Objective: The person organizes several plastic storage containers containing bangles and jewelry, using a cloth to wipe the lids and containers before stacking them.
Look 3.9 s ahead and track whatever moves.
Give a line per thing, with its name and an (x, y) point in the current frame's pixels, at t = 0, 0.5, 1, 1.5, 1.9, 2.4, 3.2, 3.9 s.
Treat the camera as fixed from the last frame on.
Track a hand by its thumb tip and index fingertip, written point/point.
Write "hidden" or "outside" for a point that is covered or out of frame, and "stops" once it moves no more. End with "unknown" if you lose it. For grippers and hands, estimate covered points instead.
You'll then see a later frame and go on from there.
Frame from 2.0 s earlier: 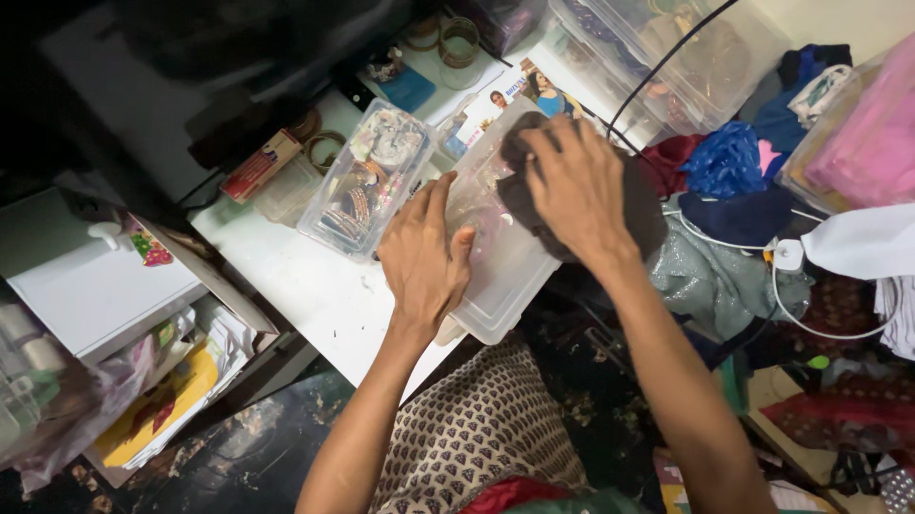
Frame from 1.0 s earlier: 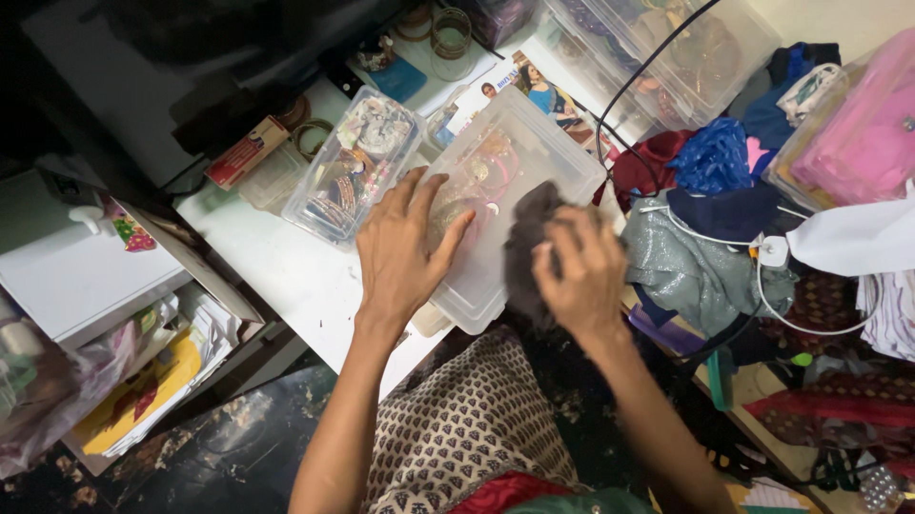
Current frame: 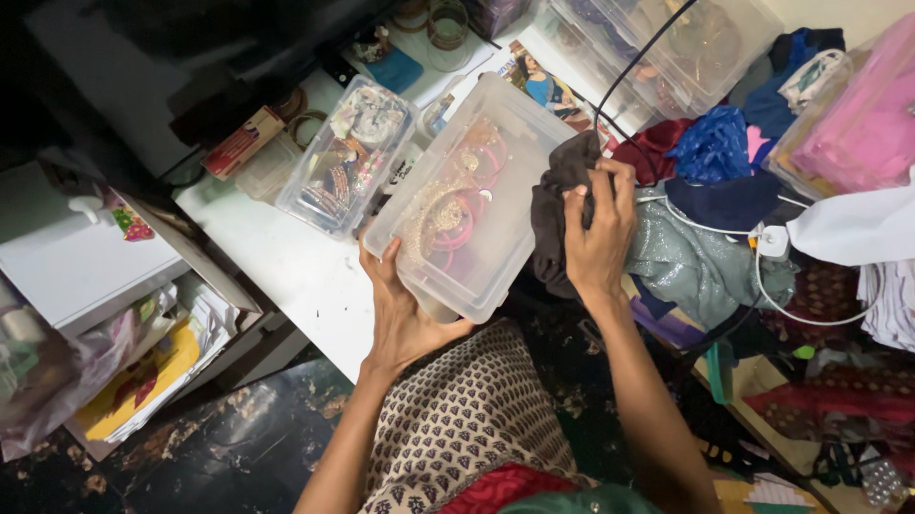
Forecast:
dark brown cloth: (565, 211) (563, 195) (537, 196) (464, 260) (557, 177) (558, 177) (455, 261) (575, 168)
clear box with pink bangles: (472, 200) (474, 199) (482, 197) (486, 191) (478, 195) (481, 192) (486, 188) (475, 194)
left hand: (485, 317)/(392, 241) (434, 289)/(354, 210) (428, 272)/(369, 207) (420, 269)/(371, 205) (423, 272)/(366, 207) (422, 273)/(365, 203) (414, 268)/(366, 204) (418, 275)/(365, 210)
right hand: (578, 187)/(586, 168) (582, 180)/(595, 151) (547, 174)/(562, 153) (440, 259)/(445, 228) (567, 134)/(582, 128) (568, 143)/(586, 130) (435, 258)/(444, 234) (589, 131)/(602, 119)

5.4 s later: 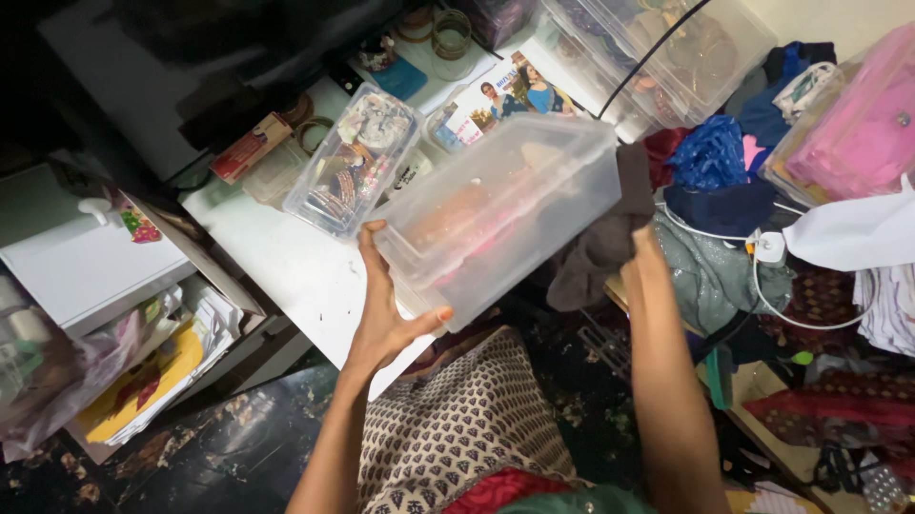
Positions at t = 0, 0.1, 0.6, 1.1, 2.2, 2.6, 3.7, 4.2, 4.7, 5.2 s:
dark brown cloth: (608, 243) (613, 249) (661, 272) (647, 273) (609, 241) (588, 270) (529, 189) (510, 227) (537, 175) (496, 211)
clear box with pink bangles: (497, 221) (504, 221) (518, 219) (505, 221) (475, 229) (445, 211) (476, 257) (491, 237) (481, 246) (491, 231)
left hand: (451, 311)/(374, 216) (454, 323)/(382, 218) (430, 339)/(394, 218) (414, 383)/(341, 207) (401, 244)/(392, 222) (388, 257)/(333, 225) (471, 314)/(390, 272) (468, 340)/(396, 272) (463, 309)/(388, 272) (476, 316)/(396, 263)
right hand: (598, 145)/(596, 152) (586, 154)/(585, 162) (653, 184)/(647, 186) (637, 205)/(627, 201) (621, 158)/(612, 182) (604, 196)/(599, 205) (438, 186)/(478, 150) (407, 244)/(427, 219) (456, 156)/(477, 137) (376, 253)/(384, 220)

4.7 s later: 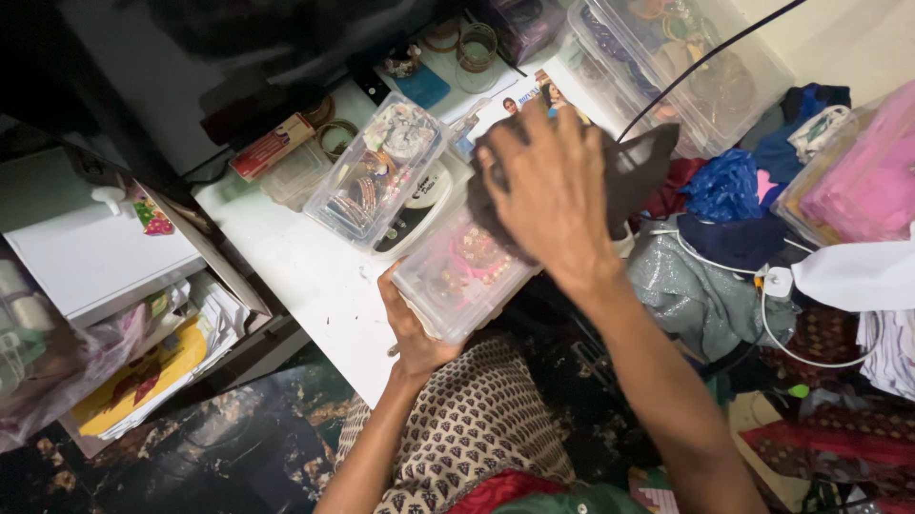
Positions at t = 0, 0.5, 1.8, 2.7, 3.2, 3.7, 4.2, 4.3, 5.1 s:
dark brown cloth: (565, 178) (522, 210) (550, 179) (549, 209) (613, 166) (537, 216) (590, 155) (602, 150) (730, 105)
clear box with pink bangles: (497, 246) (507, 231) (511, 259) (508, 250) (520, 246) (513, 244) (519, 244) stops
left hand: (473, 307)/(404, 264) (485, 315)/(412, 256) (483, 312)/(418, 254) (487, 313)/(431, 257) (489, 306)/(435, 259) (495, 311)/(428, 253) (493, 309)/(434, 261) stops
right hand: (488, 153)/(508, 137) (400, 243)/(410, 211) (444, 210)/(449, 198) (435, 225)/(451, 198) (538, 127)/(557, 118) (414, 243)/(427, 220) (526, 132)/(542, 110) (548, 115)/(563, 108) (738, 35)/(713, 50)

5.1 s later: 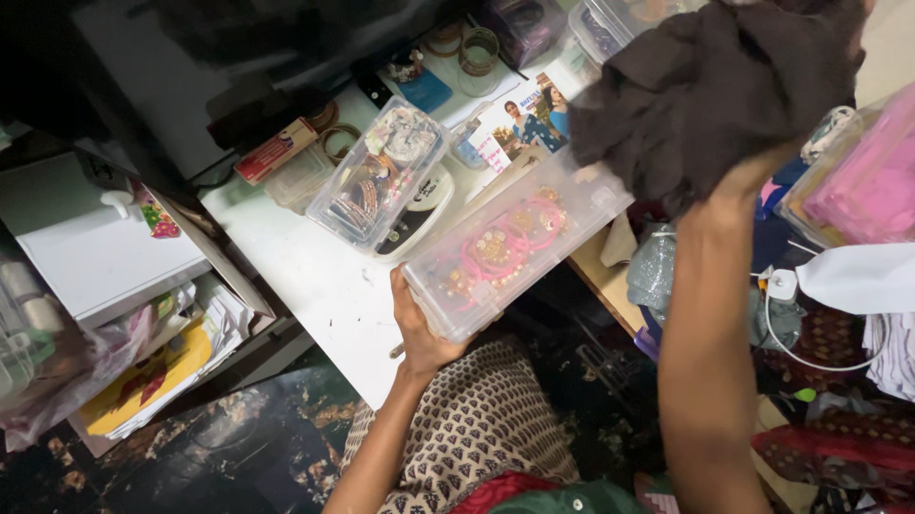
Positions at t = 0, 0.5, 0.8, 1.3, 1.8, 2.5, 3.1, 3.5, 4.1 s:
dark brown cloth: (715, 100) (532, 179) (463, 230) (534, 172) (495, 195) (457, 227) (660, 127) (625, 152) (558, 145)
clear box with pink bangles: (515, 240) (505, 247) (521, 232) (509, 239) (510, 234) (521, 229) (522, 228) (509, 221) (489, 211)
left hand: (490, 311)/(427, 260) (481, 304)/(429, 262) (486, 302)/(424, 251) (488, 303)/(428, 257) (494, 304)/(426, 253) (487, 308)/(431, 256) (487, 302)/(428, 251) (451, 251)/(413, 217) (431, 215)/(407, 204)
right hand: (719, 29)/(697, 45) (493, 144)/(524, 108) (403, 234)/(437, 187) (499, 149)/(519, 120) (458, 168)/(481, 141) (424, 241)/(426, 203) (673, 80)/(677, 74) (649, 125)/(661, 115) (529, 148)/(551, 119)

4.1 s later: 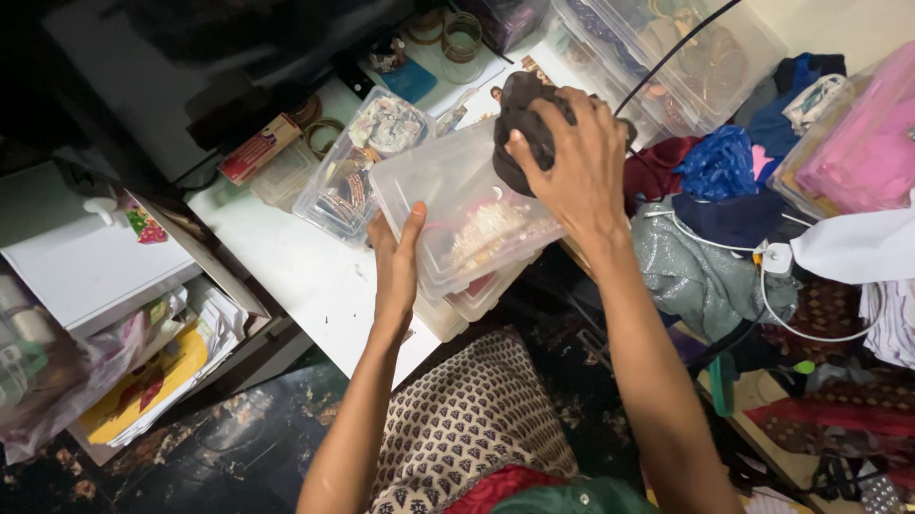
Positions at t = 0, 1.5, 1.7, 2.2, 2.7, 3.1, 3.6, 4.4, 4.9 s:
dark brown cloth: (543, 131) (525, 162) (478, 209) (445, 265) (466, 273) (558, 236) (629, 213) (778, 190) (774, 152)
clear box with pink bangles: (479, 203) (475, 202) (489, 195) (493, 190) (499, 193) (500, 195) (509, 192) (673, 241) (673, 241)
left hand: (419, 209)/(396, 200) (388, 202)/(368, 171) (386, 199)/(364, 169) (393, 200)/(375, 166) (392, 200)/(374, 170) (398, 200)/(378, 169) (405, 202)/(383, 173) (642, 108)/(611, 67) (653, 54)/(617, 4)
right hand: (514, 136)/(536, 106) (503, 155)/(519, 131) (441, 210)/(458, 180) (427, 297)/(404, 257) (469, 315)/(446, 285) (533, 279)/(536, 237) (607, 240)/(628, 199) (760, 184)/(796, 163) (781, 134)/(815, 121)

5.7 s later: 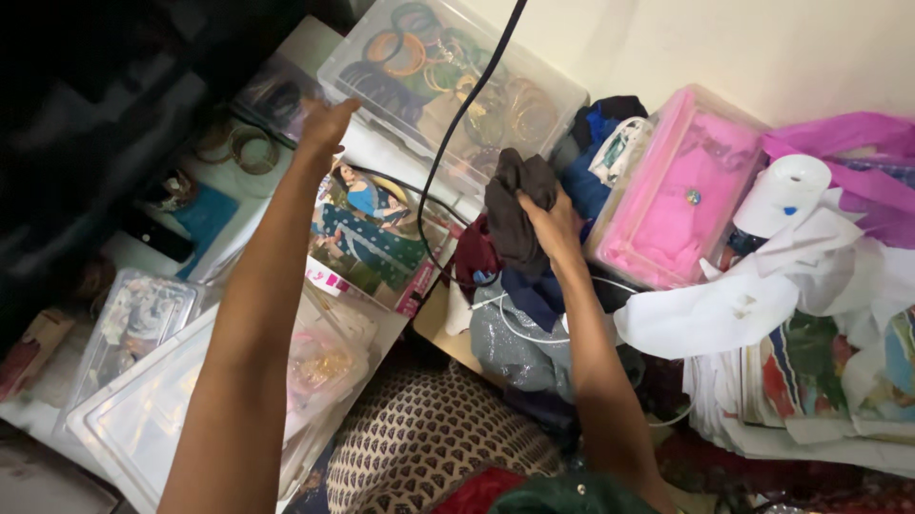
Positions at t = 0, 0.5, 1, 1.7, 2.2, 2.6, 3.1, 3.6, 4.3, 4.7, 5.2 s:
dark brown cloth: (518, 207) (522, 209) (536, 202) (526, 188) (457, 230) (459, 233) (511, 192) (518, 200) (594, 154) (595, 183) (449, 306)
large clear box with multicolored bangles: (452, 89) (452, 82) (460, 77) (415, 90) (409, 110) (401, 120) (383, 129) (301, 150) (291, 240) (282, 290) (191, 441)
black cable: (469, 103) (469, 103) (469, 103) (469, 103) (536, 76) (562, 74) (569, 37) (480, 65) stops
left hand: (358, 101)/(322, 99) (335, 83)/(307, 84) (346, 78)/(330, 93) (312, 133)/(319, 145) (308, 176)/(318, 188) (291, 159)/(315, 174) (277, 177)/(293, 181) (141, 247)/(173, 235) (117, 406)/(143, 366) (107, 478)/(134, 435) outside
right hand: (519, 192)/(536, 175) (521, 200)/(537, 175) (534, 194)/(551, 166) (528, 176)/(533, 161) (451, 229)/(468, 166) (448, 234)/(461, 196) (509, 187)/(524, 162) (508, 185)/(524, 154) (609, 146)/(598, 117) (637, 171)/(609, 139) (458, 317)/(456, 275)

